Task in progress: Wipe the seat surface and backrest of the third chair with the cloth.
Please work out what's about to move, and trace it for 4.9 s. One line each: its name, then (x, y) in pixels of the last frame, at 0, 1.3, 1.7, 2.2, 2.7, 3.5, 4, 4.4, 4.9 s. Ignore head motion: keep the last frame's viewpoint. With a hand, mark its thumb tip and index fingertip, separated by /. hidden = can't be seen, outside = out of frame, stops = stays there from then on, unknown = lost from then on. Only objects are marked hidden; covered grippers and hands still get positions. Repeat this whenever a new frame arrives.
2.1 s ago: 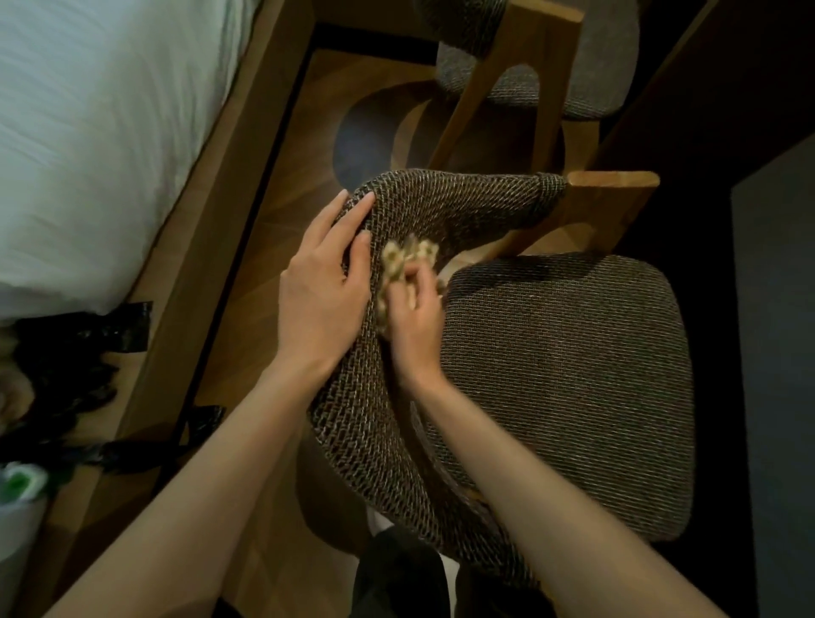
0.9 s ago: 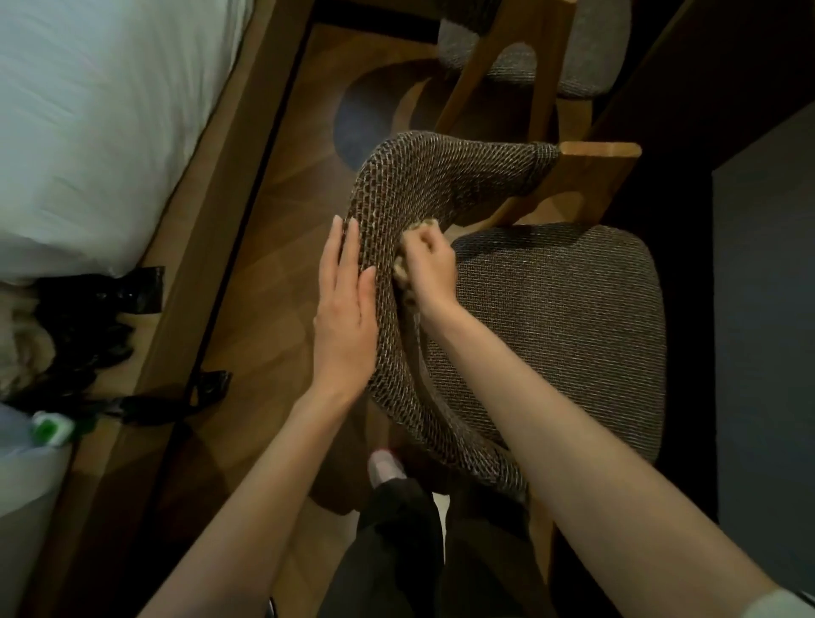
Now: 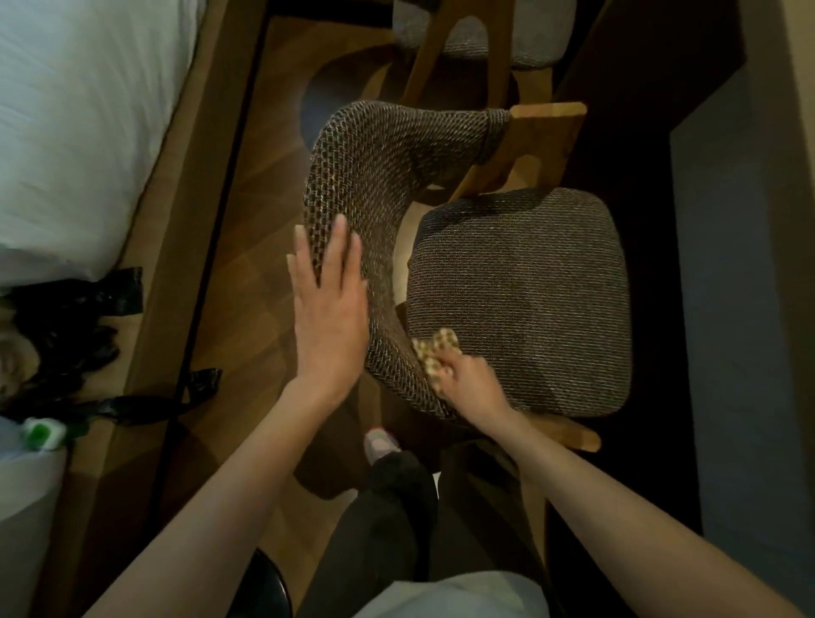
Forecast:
yellow checkered cloth: (434, 353) (534, 159) (515, 143) (549, 141) (553, 120) (473, 188) (570, 159) (545, 186) (577, 345)
left hand: (363, 282)/(349, 233) (451, 200)/(453, 157) (447, 151)/(450, 105) (455, 156)/(456, 116) (452, 172)/(466, 121) (452, 170)/(470, 122) (479, 172)/(490, 120) (499, 184)/(510, 132) (518, 337)/(519, 289)
right hand: (440, 367)/(429, 348) (540, 172)/(545, 151) (503, 157)/(513, 143) (543, 153)/(555, 141) (534, 140)/(550, 131) (481, 192)/(483, 190) (561, 165)/(573, 162) (553, 187)/(566, 179) (588, 328)/(580, 323)

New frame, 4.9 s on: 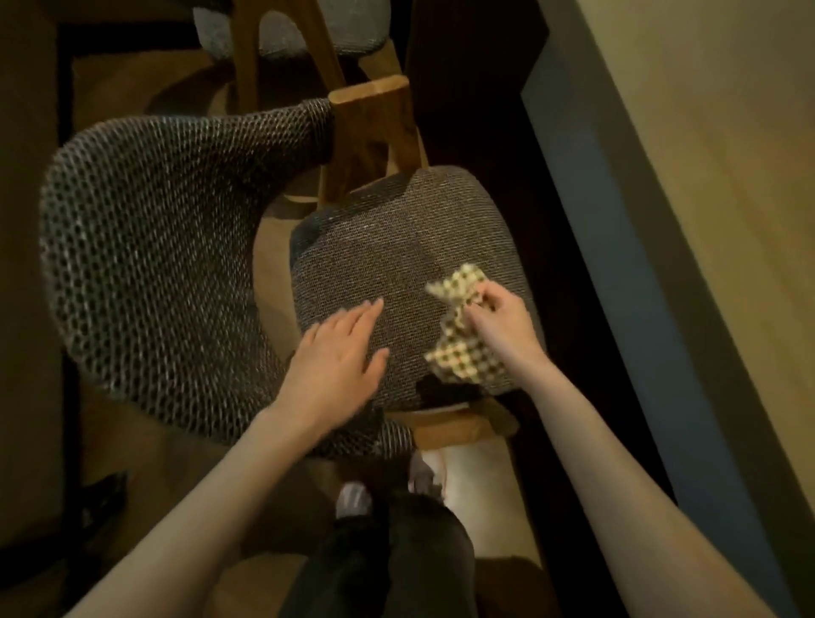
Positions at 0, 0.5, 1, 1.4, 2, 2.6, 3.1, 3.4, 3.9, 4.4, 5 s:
yellow checkered cloth: (462, 329) (468, 390) (297, 376) (369, 350) (371, 326) (388, 348) (402, 344) (420, 309) (425, 258) (430, 262) (431, 321)
woven grey chair with wooden arms: (325, 280) (328, 272) (275, 254) (290, 275) (309, 296) (310, 297) (301, 283) stops
left hand: (392, 343)/(380, 289) (387, 448)/(383, 412) (195, 387)/(220, 358) (308, 379)/(299, 389) (307, 383)/(306, 412) (320, 381)/(301, 390) (372, 347)/(360, 329) (380, 317)/(377, 295) (393, 275)/(389, 253) (389, 262)/(386, 240) (391, 273)/(387, 253)
right hand: (467, 307)/(458, 305) (481, 396)/(475, 413) (307, 363)/(294, 362) (372, 356)/(360, 339) (355, 311)/(348, 305) (382, 333)/(372, 329) (404, 332)/(391, 323) (420, 292)/(411, 284) (430, 243)/(420, 234) (429, 251)/(425, 244) (437, 313)/(433, 304)

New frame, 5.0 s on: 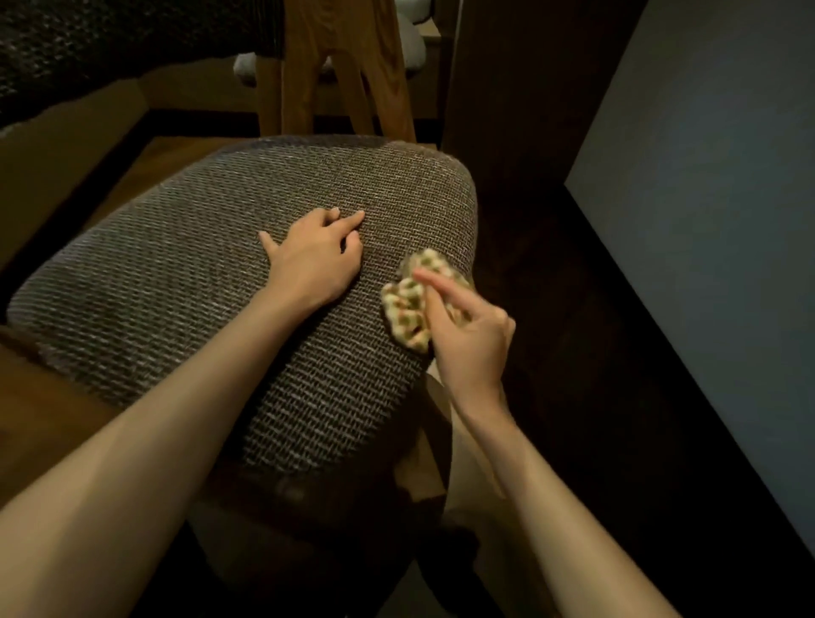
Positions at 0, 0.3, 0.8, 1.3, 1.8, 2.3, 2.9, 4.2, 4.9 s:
yellow checkered cloth: (414, 301) (408, 324) (373, 355) (420, 243) (264, 310) (205, 315) (157, 271) (292, 385) (304, 386)
left hand: (358, 226)/(361, 207) (335, 292)/(343, 270) (278, 370)/(304, 342) (367, 258)/(356, 241) (137, 289)/(5, 181) (24, 184)/outside (0, 189)/outside (209, 309)/(218, 287) (246, 336)/(241, 313)
right hand: (427, 286)/(419, 264) (415, 278)/(411, 267) (393, 334)/(381, 314) (424, 226)/(413, 211) (242, 200)/(228, 181) (164, 242)/(198, 204) (139, 225)/(171, 150) (291, 397)/(269, 358) (289, 373)/(316, 333)

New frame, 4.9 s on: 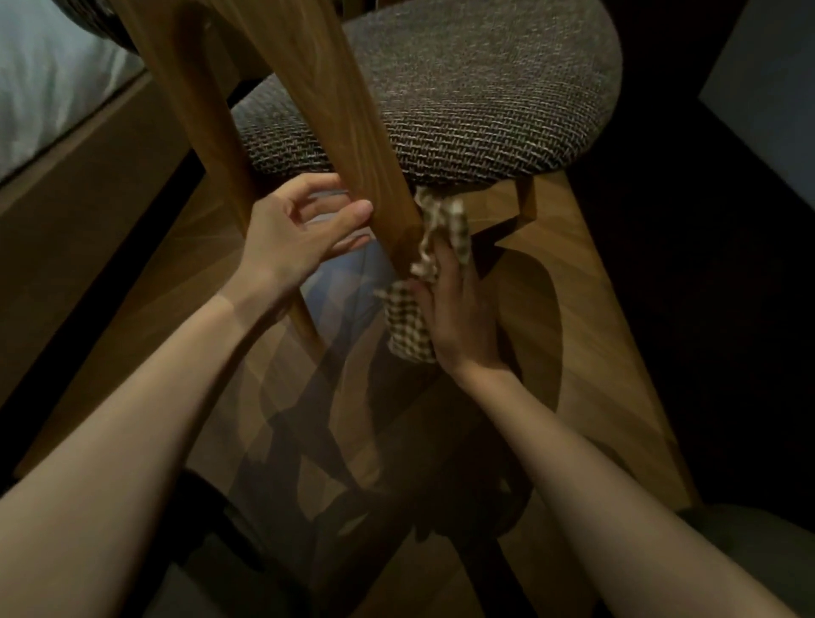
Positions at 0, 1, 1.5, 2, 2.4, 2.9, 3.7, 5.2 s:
yellow checkered cloth: (423, 283) (448, 332) (325, 193) outside outside outside (167, 124) (226, 160)
woven grey chair with wooden arms: (382, 96) (382, 96) (382, 96) (382, 96) (382, 96) (382, 96) (382, 96) (350, 36)
left hand: (365, 210)/(357, 188) (347, 214)/(353, 181) (258, 148)/(325, 161) outside outside outside (157, 116)/(189, 111) (159, 69)/(185, 97)
right hand: (407, 265)/(435, 221) (431, 323)/(460, 290) (337, 128)/(348, 97) outside outside outside (153, 28)/outside (234, 52)/outside

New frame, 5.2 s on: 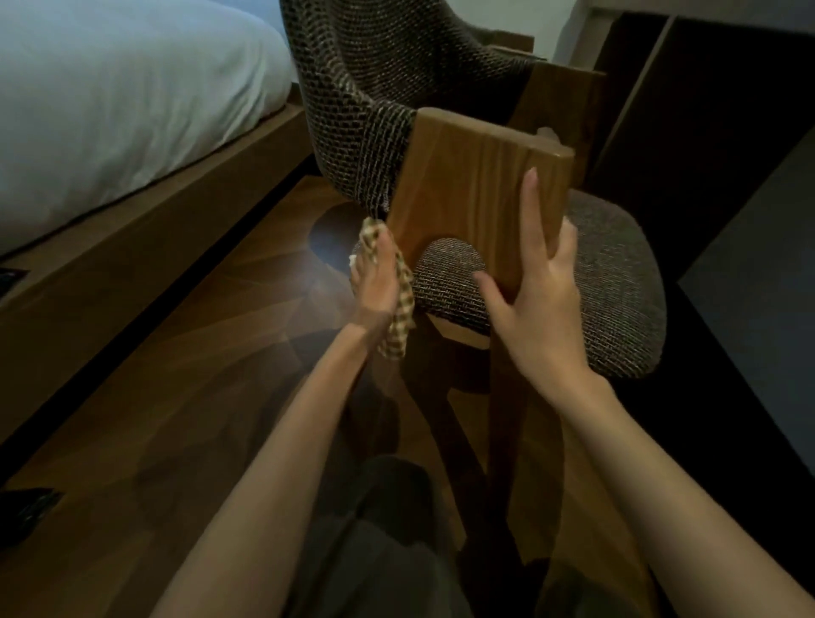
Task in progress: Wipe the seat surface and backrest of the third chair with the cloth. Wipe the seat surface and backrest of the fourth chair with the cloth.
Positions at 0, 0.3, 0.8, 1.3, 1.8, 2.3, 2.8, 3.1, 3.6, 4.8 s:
yellow checkered cloth: (387, 287) (401, 305) (515, 380) hidden hidden outside outside outside (371, 24) (316, 3)
woven grey chair with wooden arms: (478, 210) (481, 223) (523, 240) (522, 202) stops
left hand: (379, 228)/(366, 231) (402, 239)/(410, 248) (526, 322)/(501, 322) unknown
right hand: (479, 271)/(535, 173) (505, 282)/(564, 172) (694, 333)/outside unknown

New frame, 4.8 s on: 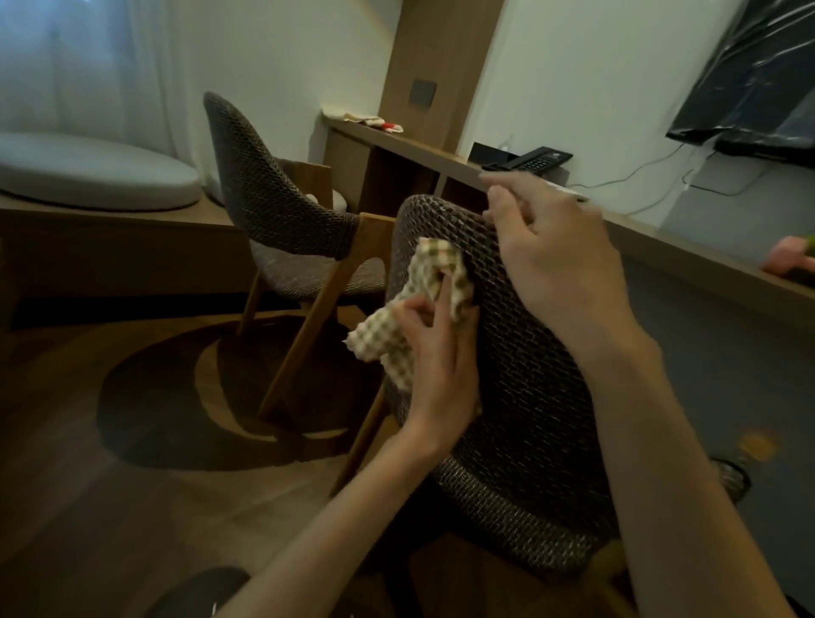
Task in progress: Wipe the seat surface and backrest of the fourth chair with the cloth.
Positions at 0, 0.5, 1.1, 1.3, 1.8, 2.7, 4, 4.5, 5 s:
yellow checkered cloth: (407, 312) (491, 360) (538, 424) (567, 473) (484, 477) (540, 576) (414, 442) (405, 407) (427, 479)
left hand: (467, 306)/(472, 274) (560, 390)/(546, 343) (611, 439)/(583, 397) (639, 522)/(648, 500) (493, 519)/(537, 528) (499, 587)/(515, 533) (356, 497)/(359, 445) (342, 464)/(346, 414) (368, 488)/(380, 441)
right hand: (496, 178)/(476, 163) (665, 369)/(638, 320) (690, 422)/(640, 446) (698, 437)/(661, 436) (720, 482)/(692, 453) (573, 555)/(566, 549) (400, 437)/(390, 413) (387, 406)/(390, 386) (443, 504)/(441, 482)

